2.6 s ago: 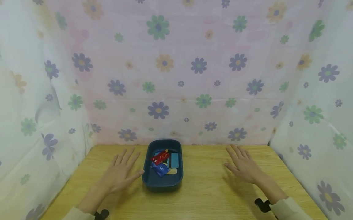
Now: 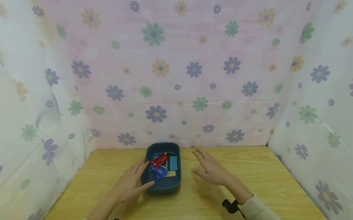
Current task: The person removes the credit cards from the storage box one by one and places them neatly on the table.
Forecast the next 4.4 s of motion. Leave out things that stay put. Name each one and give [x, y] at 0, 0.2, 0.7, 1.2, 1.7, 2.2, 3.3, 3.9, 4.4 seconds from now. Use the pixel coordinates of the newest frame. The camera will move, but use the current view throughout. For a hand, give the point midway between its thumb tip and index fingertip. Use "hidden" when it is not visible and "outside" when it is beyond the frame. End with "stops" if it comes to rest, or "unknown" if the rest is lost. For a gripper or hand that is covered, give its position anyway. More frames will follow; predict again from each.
right hand: [188, 160] [185, 161] [178, 163] [171, 164] [163, 162] [157, 158] [159, 160] [160, 159] [160, 156]

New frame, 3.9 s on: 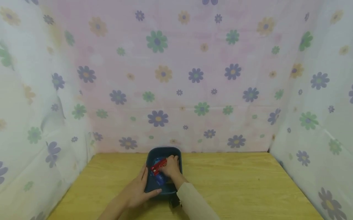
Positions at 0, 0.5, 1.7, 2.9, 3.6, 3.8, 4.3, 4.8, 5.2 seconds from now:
red credit card: [160, 165] [160, 165] [160, 164] [159, 165] [163, 163] [166, 162] [173, 162] [179, 162] [183, 161]
right hand: [161, 163] [161, 160] [160, 160] [159, 160] [165, 158] [167, 158] [175, 157] [180, 158] [184, 158]

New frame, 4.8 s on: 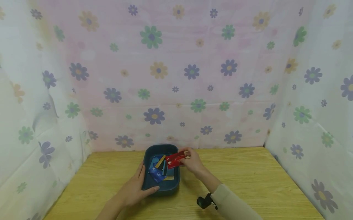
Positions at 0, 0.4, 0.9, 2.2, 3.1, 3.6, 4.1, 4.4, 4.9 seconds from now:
red credit card: [176, 159] [180, 159] [188, 157] stops
right hand: [177, 156] [181, 155] [188, 154] [192, 157] [189, 157] stops

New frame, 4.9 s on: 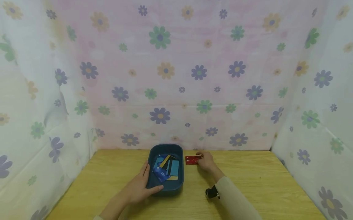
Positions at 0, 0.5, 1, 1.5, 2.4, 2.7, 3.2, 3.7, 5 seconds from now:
light blue card with black stripe: [174, 167] [174, 167] [174, 167] [174, 167] [174, 167] [174, 167] [174, 167] hidden [163, 171]
right hand: [193, 158] [193, 158] [191, 161] [187, 163] [177, 165] [171, 165] [162, 169] stops

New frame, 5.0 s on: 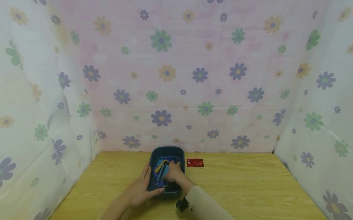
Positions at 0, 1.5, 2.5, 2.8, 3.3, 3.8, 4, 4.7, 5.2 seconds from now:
light blue card with black stripe: [164, 173] [163, 174] [164, 175] [165, 175] [166, 175] [168, 175] [169, 174] [173, 172] [176, 170]
right hand: [164, 170] [161, 168] [165, 169] [165, 168] [166, 170] [168, 169] [169, 169] [173, 167] [177, 166]

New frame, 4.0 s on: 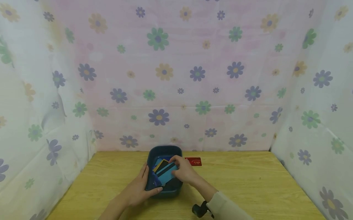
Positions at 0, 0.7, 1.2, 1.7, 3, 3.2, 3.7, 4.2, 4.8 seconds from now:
light blue card with black stripe: [167, 174] [171, 172] [174, 170] [178, 169] [191, 165] [193, 164] [202, 164] [207, 164] [210, 162]
right hand: [167, 168] [171, 166] [175, 166] [178, 165] [191, 160] [193, 161] [202, 161] [207, 161] [210, 159]

